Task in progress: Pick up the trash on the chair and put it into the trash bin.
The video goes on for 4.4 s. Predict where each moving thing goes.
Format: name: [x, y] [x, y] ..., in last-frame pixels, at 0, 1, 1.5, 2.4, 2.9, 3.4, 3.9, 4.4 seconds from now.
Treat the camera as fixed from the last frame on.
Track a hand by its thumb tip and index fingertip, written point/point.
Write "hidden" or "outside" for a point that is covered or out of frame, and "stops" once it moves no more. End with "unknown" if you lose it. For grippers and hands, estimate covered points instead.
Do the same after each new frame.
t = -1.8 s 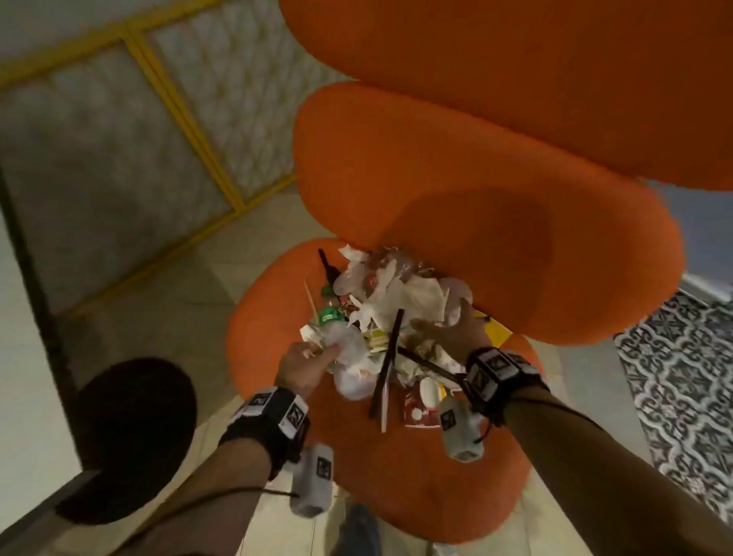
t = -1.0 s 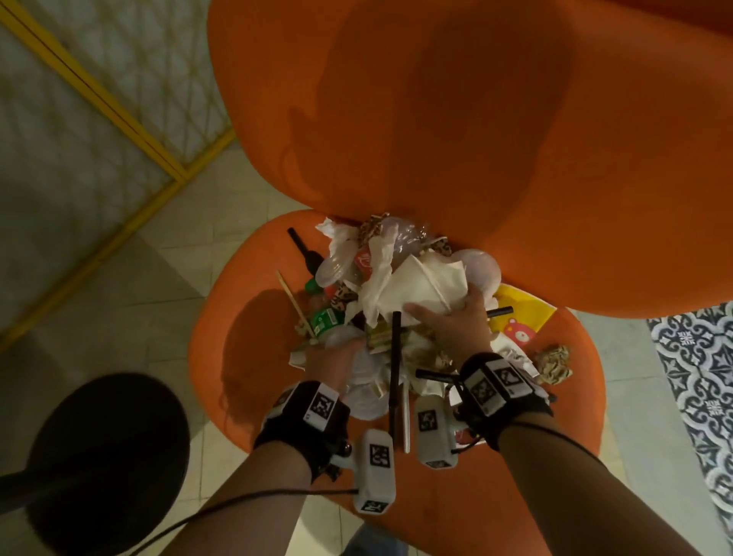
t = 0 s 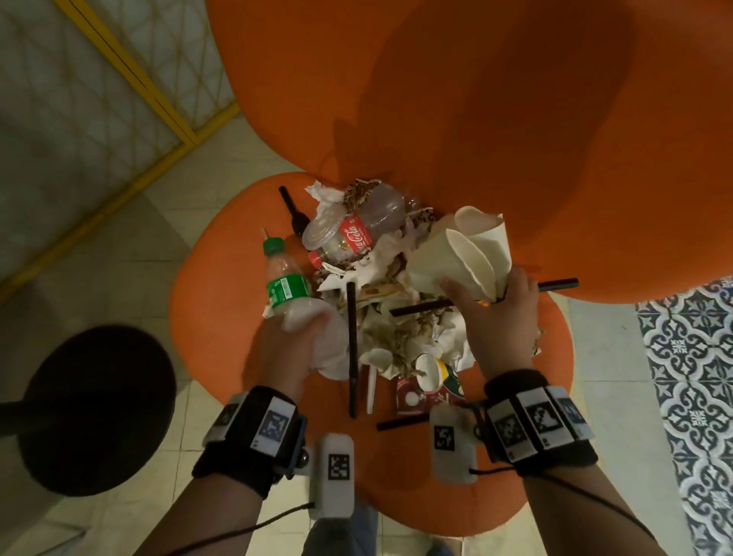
green-label bottle with plastic lid: [293, 300] [227, 452] outside outside outside hidden hidden hidden
flattened white paper cups with black straw: [463, 259] [373, 352] outside outside outside hidden hidden hidden
black straw with crumpled brown paper: [354, 340] [354, 340] [354, 340] [354, 340] [354, 340] [354, 340] [354, 340] [381, 325]
crumpled white paper and tissue: [447, 338] [447, 338] [447, 338] [447, 338] [447, 338] [447, 338] [447, 338] [435, 327]
left hand: [332, 307]/[315, 314] [274, 457]/[236, 447] outside outside outside outside/[180, 555] [399, 361]/[332, 329] [392, 355]/[360, 324]
right hand: [447, 283]/[487, 268] [360, 410]/[405, 334] outside outside outside [226, 513]/[221, 505] [435, 384]/[481, 318] [424, 356]/[464, 305]

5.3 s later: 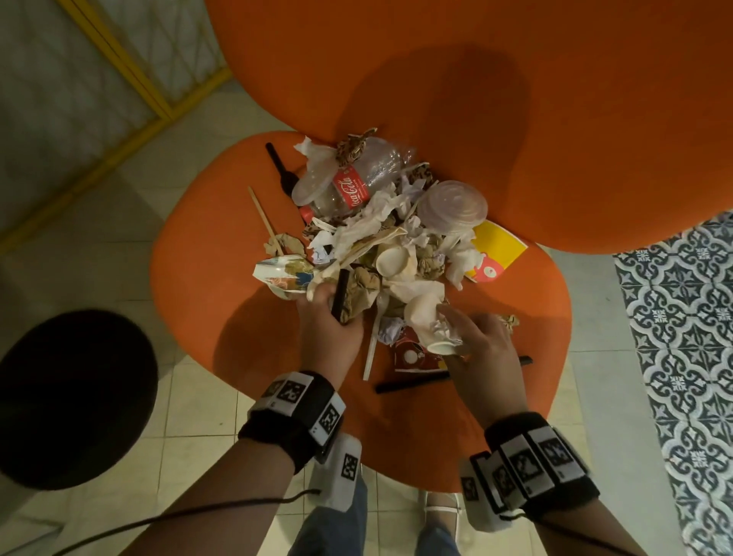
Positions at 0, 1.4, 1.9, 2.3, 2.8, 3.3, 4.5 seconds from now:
black straw with crumpled brown paper: [350, 293] outside outside outside hidden hidden hidden
crumpled white paper and tissue: [427, 314] outside outside outside hidden hidden hidden
plastic lid with crushed white cup: [285, 275] [285, 275] [285, 275] [285, 275] [285, 275] [285, 275] [302, 306]
red-yellow crushed cup with straw and tissue: [417, 353] [417, 353] [417, 353] [417, 353] [417, 353] [417, 353] [394, 312]
left hand: [366, 310]/[347, 287] outside outside outside [197, 489]/[201, 478] [388, 357]/[343, 290] [354, 319]/[356, 284]
right hand: [450, 355]/[441, 309] outside outside outside [246, 459]/[233, 441] [423, 382]/[415, 317] [424, 331]/[405, 305]

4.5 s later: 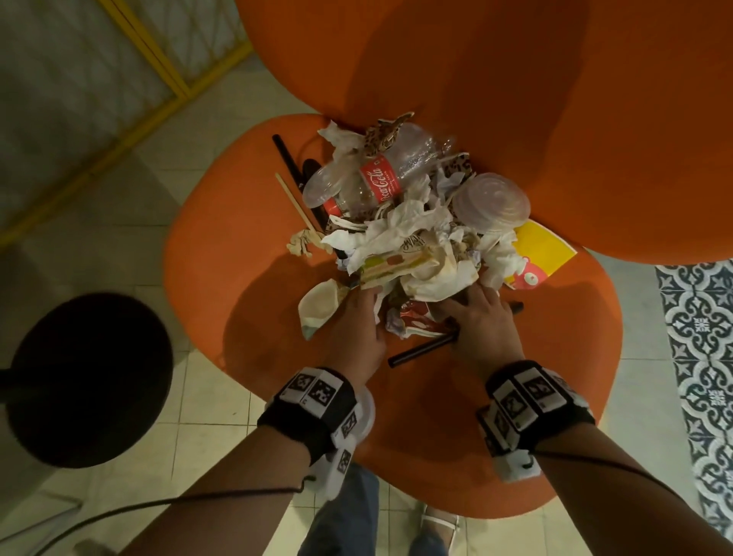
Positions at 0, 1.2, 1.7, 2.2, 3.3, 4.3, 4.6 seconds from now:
plastic lid with crushed white cup: [323, 307] [308, 344] [341, 292] [361, 322] [208, 493] outside outside
red-yellow crushed cup with straw and tissue: [421, 318] [377, 283] [380, 280] [436, 292] [249, 470] outside outside
left hand: [378, 324]/[382, 286] [352, 370]/[287, 326] [378, 325]/[323, 280] [384, 363]/[338, 291] [245, 527]/[204, 516] outside outside
right hand: [454, 340]/[434, 310] [376, 302]/[364, 287] [381, 293]/[382, 278] [423, 310]/[427, 292] [249, 500]/[258, 432] outside outside

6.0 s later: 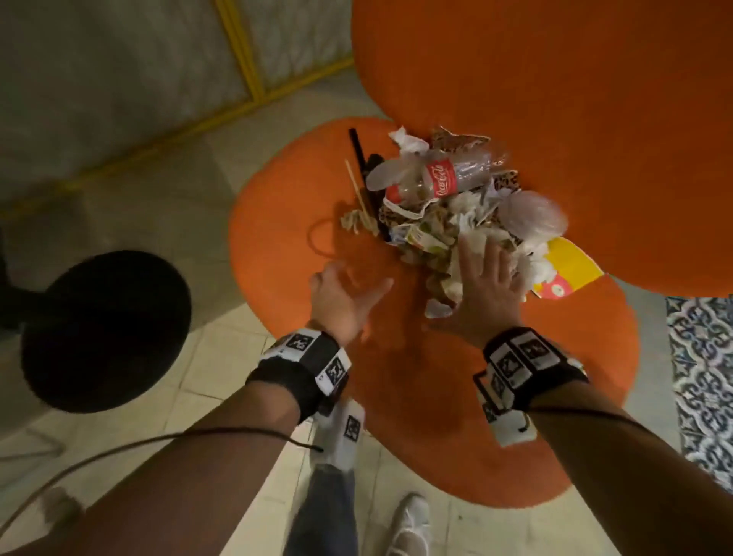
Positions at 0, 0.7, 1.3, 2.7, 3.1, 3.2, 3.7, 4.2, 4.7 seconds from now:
leopard-print crushed cup with black straw: hidden [379, 208] [400, 216] [354, 321] outside outside outside outside outside
crumpled white and brown paper wad: [439, 305] [431, 280] [445, 275] [468, 332] [216, 444] [93, 508] outside outside outside
left hand: [388, 285]/[348, 266] [414, 257]/[404, 211] [401, 236]/[398, 223] [378, 340]/[371, 321] [126, 547]/[126, 523] outside outside outside outside
right hand: [422, 321]/[464, 237] [442, 286]/[447, 245] [438, 268]/[456, 255] [437, 343]/[454, 311] [203, 472]/[210, 414] [91, 534]/[99, 473] outside outside outside

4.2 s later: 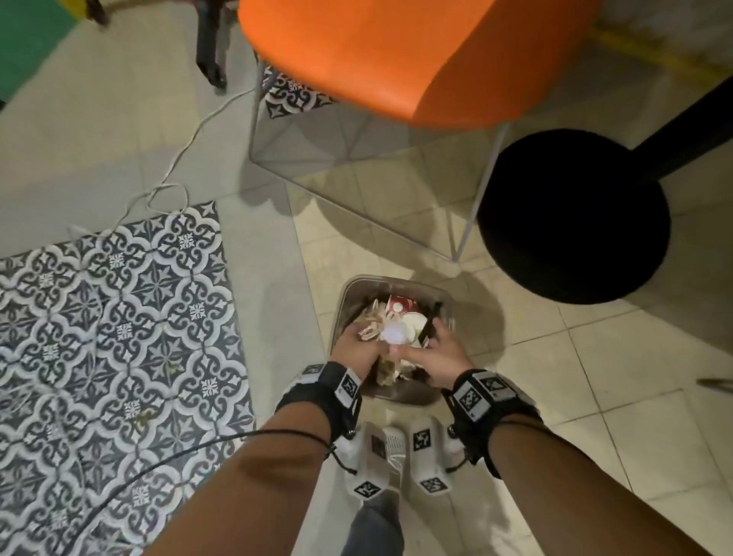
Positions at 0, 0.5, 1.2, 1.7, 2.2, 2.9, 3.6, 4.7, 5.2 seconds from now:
leopard-print crushed cup with black straw: [370, 327] [414, 359] hidden hidden hidden hidden hidden hidden hidden
crumpled white and brown paper wad: [396, 334] [442, 331] hidden hidden hidden hidden hidden hidden hidden
left hand: [405, 350]/[384, 327] [490, 375]/[500, 363] outside outside outside outside outside unknown
right hand: [387, 349]/[431, 318] [578, 421]/[574, 389] outside outside outside outside outside outside unknown

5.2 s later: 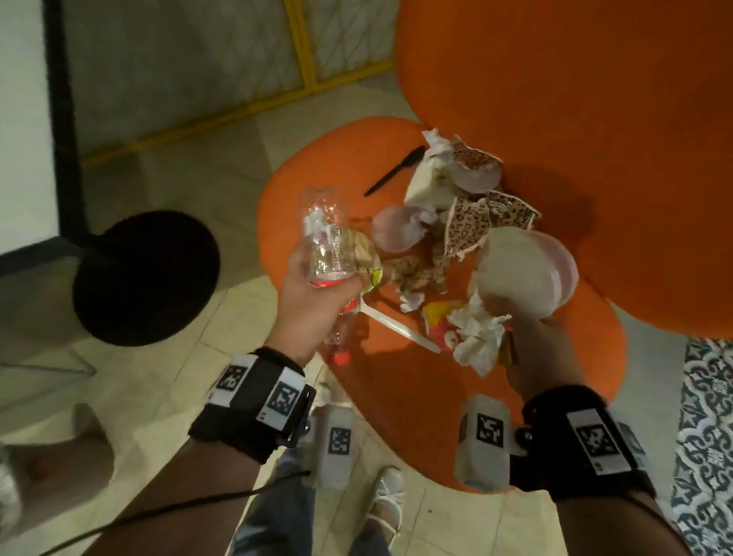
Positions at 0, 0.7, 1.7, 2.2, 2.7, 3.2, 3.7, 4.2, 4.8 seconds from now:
Coca-Cola bottle with white fork: [330, 261] outside outside outside hidden hidden hidden hidden hidden
plastic cup with yellow paper cup and tissue: [518, 279] outside outside outside hidden hidden hidden hidden hidden
clear plastic lid with white tissues: [397, 228] [397, 228] [397, 228] [397, 228] [397, 228] [402, 227] [402, 244] [413, 167] [438, 188]
leopard-print paper cups with brown paper: [487, 220] [487, 220] [487, 220] [487, 220] [487, 220] [487, 220] [487, 220] [493, 229] [474, 231]
left hand: [368, 274]/[317, 230] outside outside [1, 457]/[0, 440] [328, 350]/[334, 341] [407, 243]/[389, 222] [413, 247]/[408, 220] [430, 171]/[407, 148] [463, 185]/[435, 174]
right hand: [488, 298]/[489, 296] outside outside [16, 445]/[30, 431] [398, 330]/[403, 316] [390, 291]/[422, 258] [490, 240]/[516, 228] [483, 210]/[531, 224] [461, 205]/[509, 222]

